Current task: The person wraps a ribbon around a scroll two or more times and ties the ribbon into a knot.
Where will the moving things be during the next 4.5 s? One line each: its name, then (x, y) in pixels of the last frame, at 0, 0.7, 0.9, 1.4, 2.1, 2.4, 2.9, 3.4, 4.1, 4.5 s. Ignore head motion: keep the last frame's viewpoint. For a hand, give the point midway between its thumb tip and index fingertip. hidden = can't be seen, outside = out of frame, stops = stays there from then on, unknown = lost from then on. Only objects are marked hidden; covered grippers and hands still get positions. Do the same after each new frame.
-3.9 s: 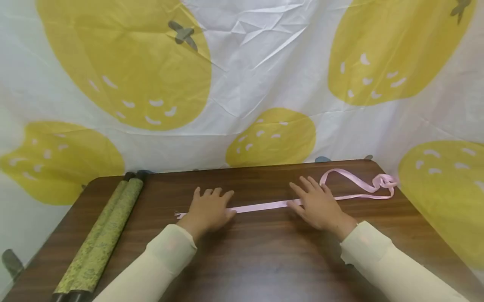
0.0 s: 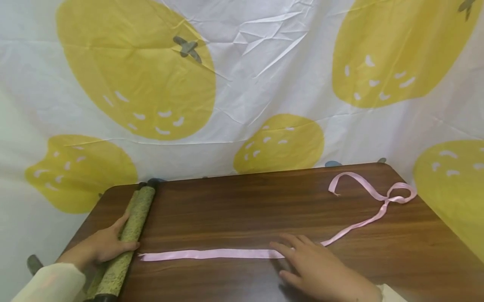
green patterned scroll: (129, 235) (167, 233) (182, 232) (224, 234) (255, 242) (257, 242) (254, 241) (253, 240) (259, 239) (262, 243)
pink satin ribbon: (333, 240) (333, 240) (333, 240) (333, 240) (333, 240) (333, 240) (333, 240) (333, 240) (325, 244) (312, 246)
left hand: (139, 221) (179, 215) (194, 216) (231, 217) (260, 229) (262, 233) (226, 236) (214, 253) (213, 256) (194, 261)
right hand: (268, 250) (270, 245) (271, 244) (276, 239) (279, 234) (280, 234) (257, 252) (222, 284) (233, 278) (239, 290)

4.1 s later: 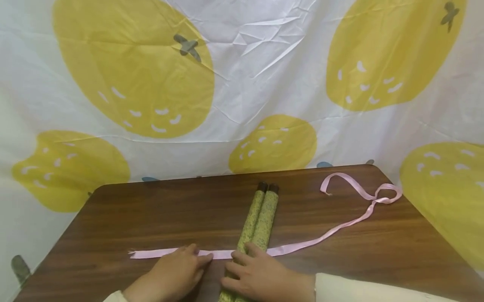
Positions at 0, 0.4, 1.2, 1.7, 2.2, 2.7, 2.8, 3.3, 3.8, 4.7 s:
green patterned scroll: (254, 237) (258, 240) (263, 242) (264, 241) (265, 239) (261, 239) stops
pink satin ribbon: (319, 240) (308, 242) (294, 243) (290, 242) (290, 242) (290, 242) (290, 242) (287, 248) stops
left hand: (208, 254) (189, 260) (160, 253) (155, 250) (189, 238) (241, 238) (242, 239) (237, 247) stops
right hand: (229, 275) (234, 286) (247, 294) (254, 295) (254, 289) (253, 281) (253, 281) (252, 279) (251, 283) (250, 285)

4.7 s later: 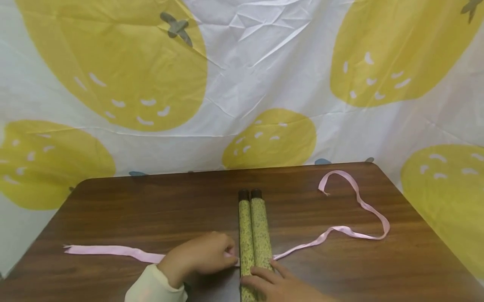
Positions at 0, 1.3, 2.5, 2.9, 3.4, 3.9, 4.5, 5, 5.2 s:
left hand: (230, 253) (241, 232) (245, 225) (247, 225) (250, 226) stops
right hand: (243, 292) (243, 301) outside stops

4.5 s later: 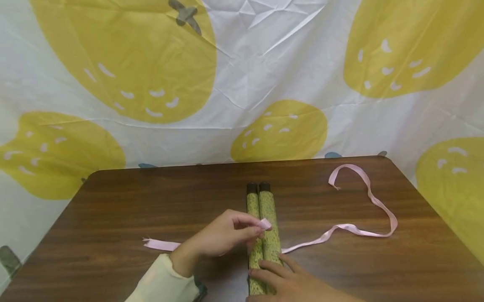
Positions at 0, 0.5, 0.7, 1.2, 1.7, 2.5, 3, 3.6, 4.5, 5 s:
pink satin ribbon: (287, 250) (286, 250) (287, 250) (287, 250) (288, 245) (283, 232) (281, 235) (283, 237) (280, 232) (281, 231)
left hand: (260, 225) (257, 224) (259, 222) (258, 229) (261, 229) (274, 227) (276, 235) stops
right hand: (251, 298) (251, 298) (251, 298) (303, 242) (307, 236) (280, 230) (271, 225) (276, 224) stops

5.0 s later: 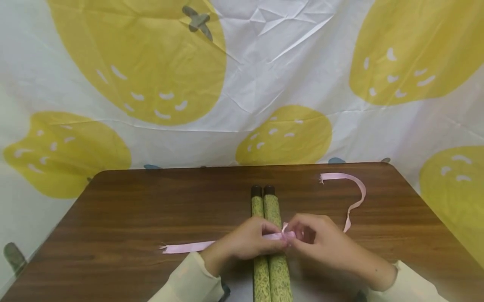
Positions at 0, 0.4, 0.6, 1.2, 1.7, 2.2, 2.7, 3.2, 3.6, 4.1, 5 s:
pink satin ribbon: (286, 235) (286, 234) (287, 235) (291, 235) (295, 235) (296, 236) (297, 240) (293, 237) (289, 238) (284, 235) (283, 232)
right hand: (280, 231) (282, 232) (282, 234) (292, 238) (314, 228) (334, 222) (353, 219) (343, 227) (293, 238) (277, 239) (277, 238)

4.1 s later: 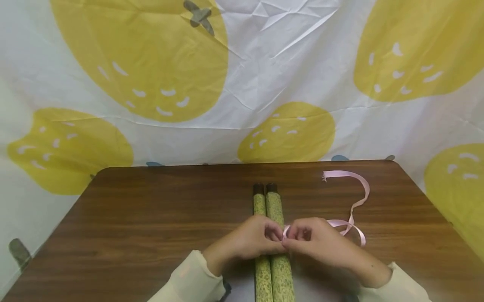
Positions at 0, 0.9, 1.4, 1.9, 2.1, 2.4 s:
left hand: (279, 241) (278, 236) (277, 230) (277, 220) (276, 221) (277, 230)
right hand: (279, 237) (279, 236) (277, 234) (275, 228) stops

